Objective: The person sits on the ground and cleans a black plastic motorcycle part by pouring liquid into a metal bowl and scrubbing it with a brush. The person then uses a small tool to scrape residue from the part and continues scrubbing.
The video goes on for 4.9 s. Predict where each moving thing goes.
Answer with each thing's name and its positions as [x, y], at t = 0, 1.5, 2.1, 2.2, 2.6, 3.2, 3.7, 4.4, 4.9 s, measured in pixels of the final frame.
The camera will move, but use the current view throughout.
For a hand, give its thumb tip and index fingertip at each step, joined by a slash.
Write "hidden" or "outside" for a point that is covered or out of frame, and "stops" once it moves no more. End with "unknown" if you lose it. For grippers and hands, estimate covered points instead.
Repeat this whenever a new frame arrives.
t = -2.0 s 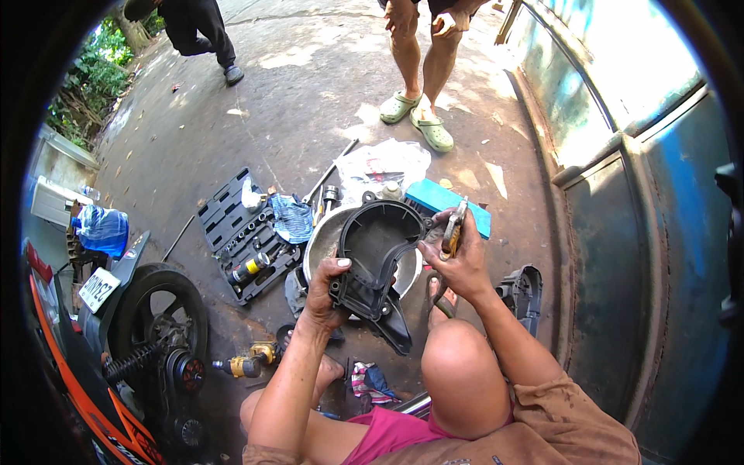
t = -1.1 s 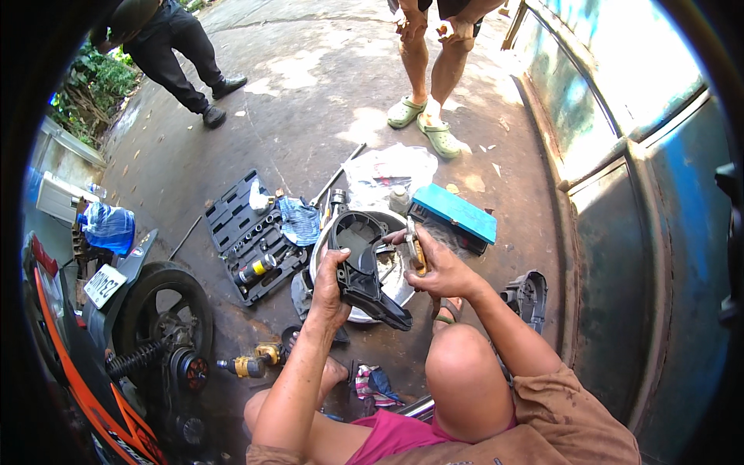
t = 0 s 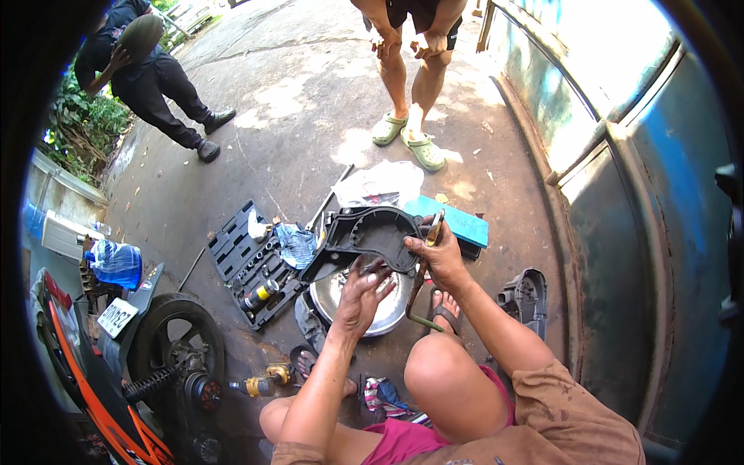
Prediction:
black plastic motorcycle cover: [366, 238] [369, 212] [373, 221] [374, 223] [374, 232] [370, 238] [380, 257] [396, 272] [393, 271]
yellow-handled air blow gun with hose: [435, 229] [431, 279] [444, 265] [441, 270] [443, 262] [429, 267] [430, 256] [412, 262] [485, 238]
left hand: [371, 281]/[370, 255] [394, 225]/[382, 214] [395, 237]/[386, 226] [397, 239]/[386, 227] [398, 251]/[391, 241] [394, 259]/[385, 251] [394, 274]/[387, 270] [406, 292]/[404, 284] [401, 292]/[395, 280]
right hand: [405, 241]/[420, 222] [426, 293]/[427, 277] [435, 288]/[430, 271] [436, 283]/[432, 261] [436, 275]/[435, 261] [427, 273]/[433, 268] [426, 270]/[431, 269] [413, 276]/[418, 276] [467, 245]/[470, 238]

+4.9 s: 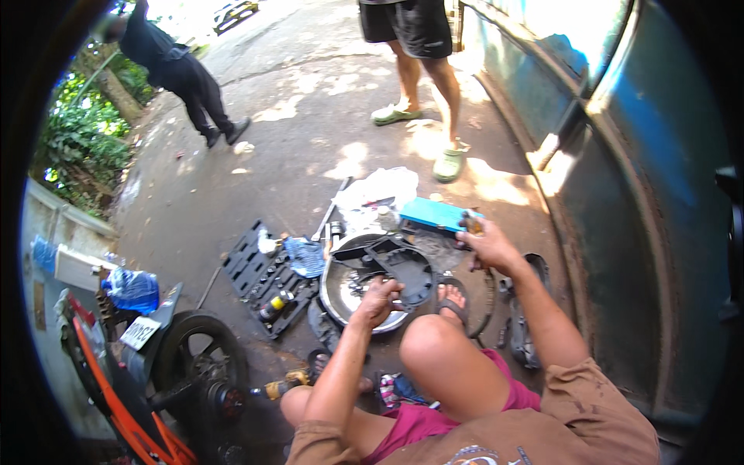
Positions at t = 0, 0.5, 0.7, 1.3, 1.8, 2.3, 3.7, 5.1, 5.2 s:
yellow-handled air blow gun with hose: [472, 226] [414, 216] [398, 216] [418, 225] [418, 218] [413, 214] [421, 205] [408, 248] [407, 243]
left hand: [402, 284]/[396, 275] [409, 291]/[402, 271] [408, 292]/[401, 268] [406, 293]/[400, 269] [405, 292]/[397, 261] [405, 285]/[400, 262] [401, 279]/[398, 267] [389, 273]/[384, 273] [392, 275]/[388, 276]
right hand: [455, 233]/[459, 227] [403, 235]/[409, 214] [392, 242]/[392, 218] [415, 249]/[404, 231] [404, 239]/[411, 215] [401, 235]/[409, 212] [404, 226]/[416, 201] [406, 259]/[402, 238] [407, 267]/[404, 252]

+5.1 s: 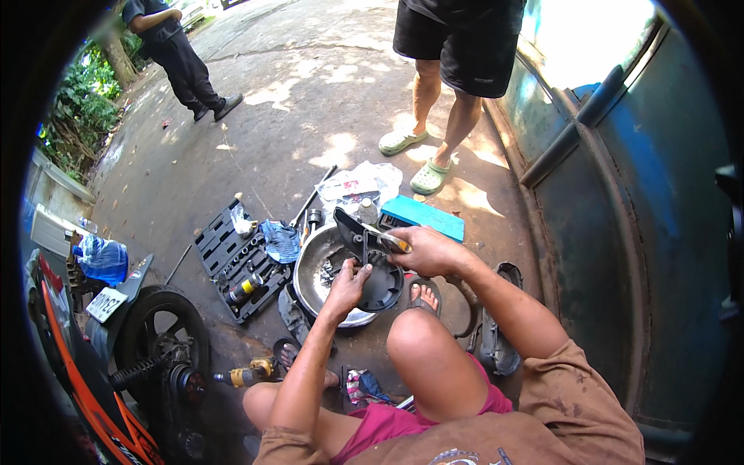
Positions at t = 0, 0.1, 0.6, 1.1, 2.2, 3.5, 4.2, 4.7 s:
black plastic motorcycle cover: [372, 263] [375, 265] [379, 269] [381, 273] [381, 268] [383, 270] stops
yellow-handled air blow gun with hose: [393, 242] [392, 236] [382, 230] [386, 247] [428, 284] [421, 270] [422, 262] [409, 243]
left hand: [369, 266]/[362, 266] [371, 268]/[367, 269] [377, 271]/[372, 271] [377, 270]/[373, 270] [377, 269]/[365, 269] [378, 269]/[373, 273] [381, 270]/[379, 279] [382, 268]/[381, 273]
right hand: [389, 253]/[387, 231] [389, 261]/[388, 245] [378, 254]/[378, 242] [387, 267]/[391, 258] [431, 303]/[429, 300] [426, 293]/[422, 290] [422, 275]/[424, 271] [409, 254]/[409, 251]

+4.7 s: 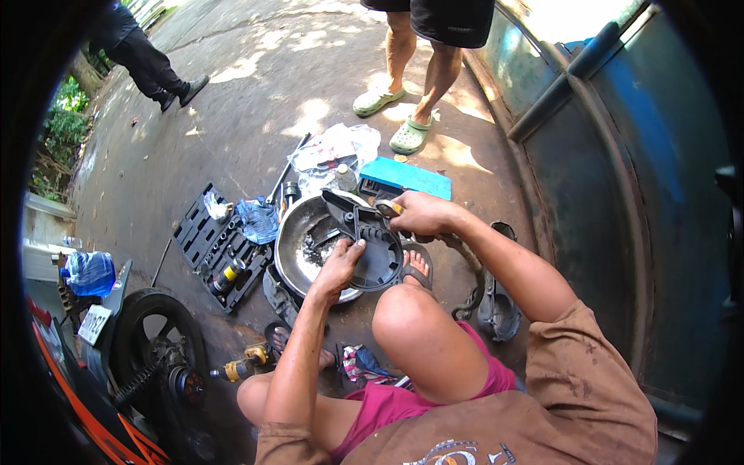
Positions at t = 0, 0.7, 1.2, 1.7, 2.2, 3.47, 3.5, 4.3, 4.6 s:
black plastic motorcycle cover: [370, 242] [368, 247] [362, 241] [366, 235] [353, 213] [335, 209] [336, 209] [319, 216] [310, 217]
yellow-handled air blow gun with hose: [391, 209] [357, 202] [392, 193] [409, 185] [435, 207] [398, 262] [395, 266] [380, 211] [384, 230]
left hand: [364, 240]/[364, 244] [360, 244]/[361, 248] [356, 242]/[351, 243] [358, 240]/[356, 240] [340, 213]/[349, 213] [299, 198]/[339, 184] [296, 198]/[336, 183] [276, 208]/[327, 186] [267, 212]/[321, 188]
right hand: [392, 222]/[392, 218] [359, 216]/[362, 208] [388, 210]/[395, 211] [403, 205]/[412, 209] [414, 217]/[415, 196] [383, 274]/[380, 230] [382, 277]/[379, 239] [374, 231]/[382, 219] [371, 240]/[372, 228]

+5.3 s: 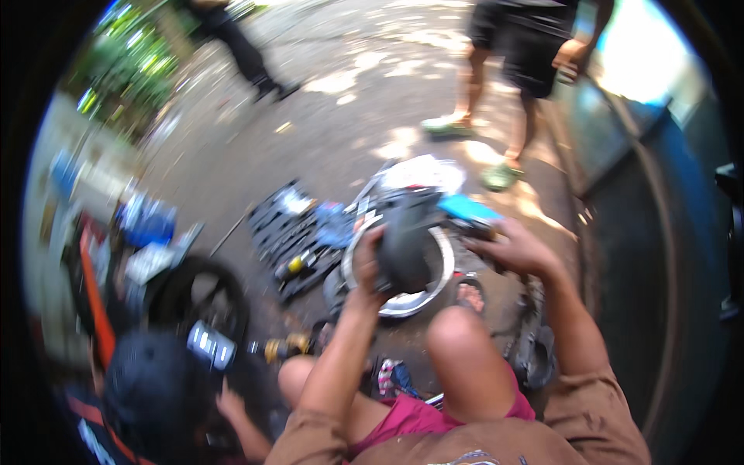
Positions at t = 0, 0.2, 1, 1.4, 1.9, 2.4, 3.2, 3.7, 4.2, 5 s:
black plastic motorcycle cover: [406, 242] [416, 239] [429, 243] [436, 247] [440, 251] [442, 246] [430, 247] [436, 247] [435, 249] [232, 307]
yellow-handled air blow gun with hose: [477, 231] [475, 271] [484, 234] [487, 231] [491, 256] [503, 239] [538, 230] [511, 245] [518, 245] [544, 239]
left hand: [378, 226]/[407, 221] [409, 224]/[423, 222] [427, 229]/[430, 214] [435, 235]/[435, 216] [441, 245]/[428, 225] [443, 239]/[434, 216] [425, 225]/[439, 228] [430, 226]/[443, 225] [428, 226]/[442, 228] [245, 294]/[223, 317]
right hand: [466, 249]/[469, 245] [462, 286]/[459, 274] [470, 259]/[472, 249] [472, 254]/[481, 249] [476, 259]/[480, 253] [494, 254]/[491, 238] [523, 232]/[520, 210] [496, 250]/[493, 225] [506, 250]/[501, 229] [534, 238]/[531, 226]

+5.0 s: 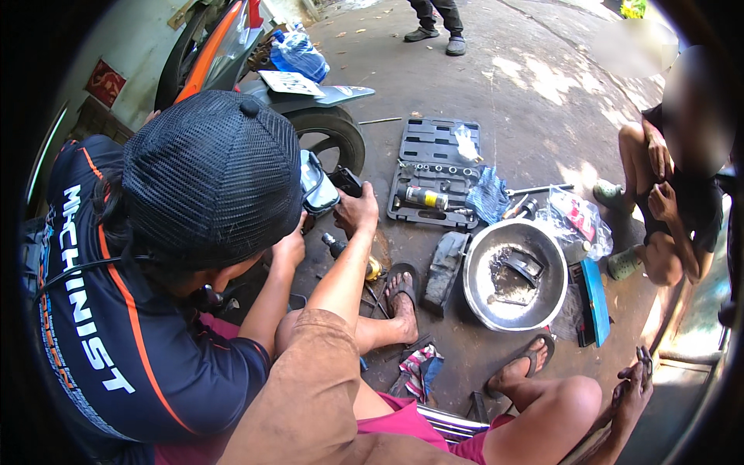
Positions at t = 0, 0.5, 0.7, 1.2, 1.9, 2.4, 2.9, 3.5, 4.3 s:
black plastic motorcycle cover: [346, 184] [348, 188] [363, 189] [403, 250] [337, 230] [326, 251] [329, 251] [322, 247] [322, 252]
yellow-handled air blow gun with hose: [643, 370] [643, 359] [644, 361] [638, 369] [651, 396] [652, 401] stops
left hand: [371, 184]/[328, 186] [364, 182]/[331, 197] [390, 193]/[348, 186] [409, 228]/[412, 230] [357, 239]/[327, 227] [338, 229]/[310, 223] [343, 244]/[318, 228] [338, 247]/[314, 227] [337, 246]/[316, 231]
right hand: [641, 362]/[642, 350] [640, 355]/[642, 341] [640, 357]/[642, 343] [636, 364]/[638, 350] [655, 388]/[647, 385] [651, 396]/[652, 383] [651, 395]/[638, 397] [647, 401]/[649, 389] [652, 396]/[637, 401]

